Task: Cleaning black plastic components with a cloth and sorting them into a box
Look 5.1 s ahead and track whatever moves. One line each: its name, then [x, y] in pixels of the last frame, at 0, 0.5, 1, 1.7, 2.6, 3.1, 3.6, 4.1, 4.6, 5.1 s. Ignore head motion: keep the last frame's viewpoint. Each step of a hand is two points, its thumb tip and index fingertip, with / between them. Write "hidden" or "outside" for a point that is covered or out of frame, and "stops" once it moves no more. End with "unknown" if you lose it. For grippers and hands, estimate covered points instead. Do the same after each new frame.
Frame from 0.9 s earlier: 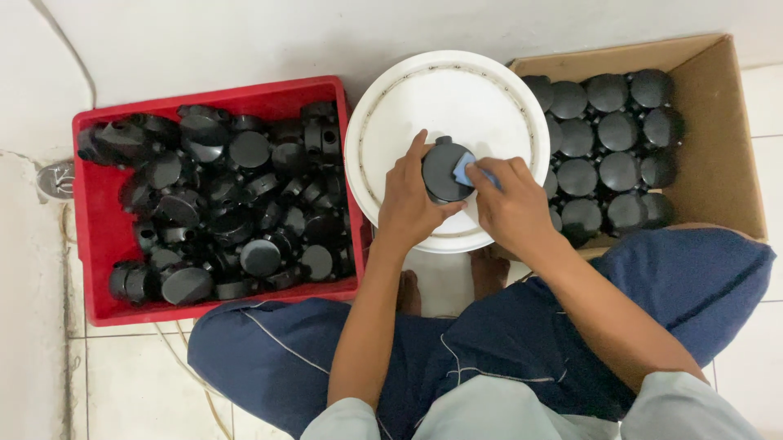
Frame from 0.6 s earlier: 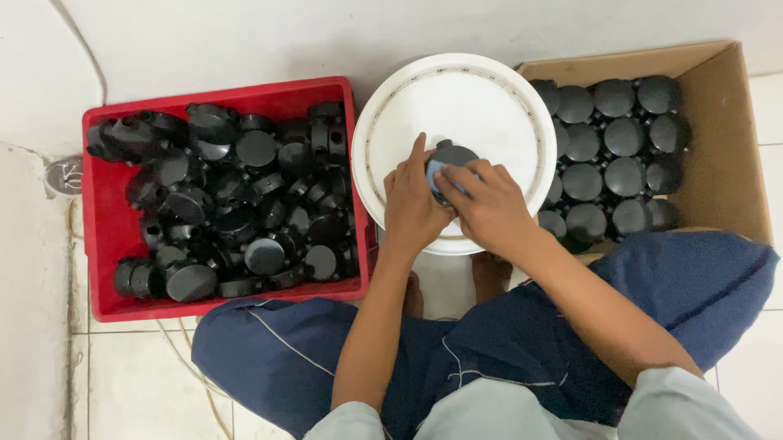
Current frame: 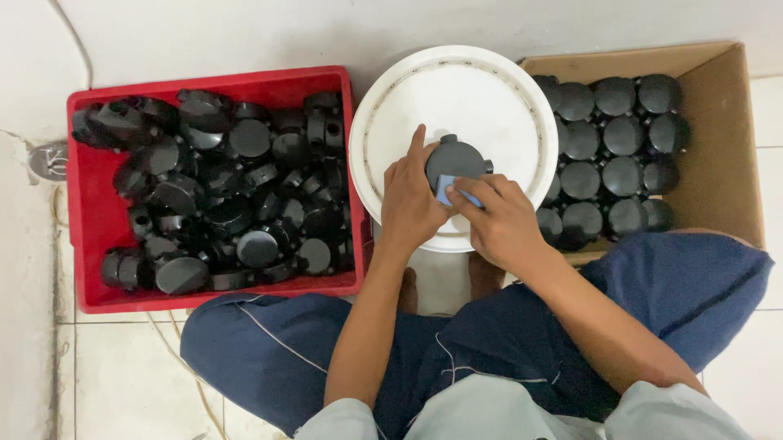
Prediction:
round black plastic junction box: [455, 167] [456, 167] [455, 168] [456, 172] [525, 155] [698, 171] [564, 193] [553, 181] stops
small blue cloth: [449, 189] [442, 185] [433, 181] [469, 179] [491, 177] [503, 175] stops
left hand: [458, 205]/[420, 130] [458, 200]/[417, 127] [452, 202]/[412, 128] [465, 210]/[420, 130] [486, 177]/[498, 145] [658, 178]/[657, 158] [569, 217]/[541, 218] [567, 205]/[537, 208] [574, 203]/[541, 205] [575, 198]/[536, 208]
right hand: [475, 213]/[450, 196] [470, 202]/[446, 191] [459, 200]/[440, 185] [499, 200]/[475, 185] [542, 188]/[570, 132] [724, 202]/[738, 164] [579, 199]/[585, 184] [567, 183]/[570, 170] [573, 187]/[578, 170] [565, 188]/[572, 170]

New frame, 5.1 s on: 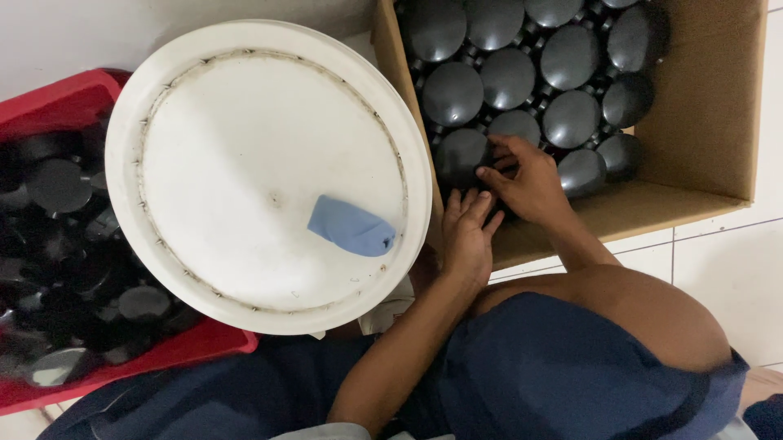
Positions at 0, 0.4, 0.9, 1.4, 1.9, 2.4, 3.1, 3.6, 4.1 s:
left hand: [488, 190]/[454, 190] [495, 194]/[459, 189] [492, 193]/[452, 187] [486, 198]/[462, 179] [486, 196]/[463, 179] [498, 215]/[457, 206] outside/[82, 361] [46, 360]/[70, 333] [142, 271]/[165, 266]
right hand: [481, 168]/[490, 137] [483, 178]/[498, 139] [480, 178]/[492, 141] [470, 121]/[481, 81] [474, 125]/[490, 79] [551, 155]/[576, 113] [376, 353]/[349, 297] [73, 401]/[61, 361] [156, 253]/[200, 230]

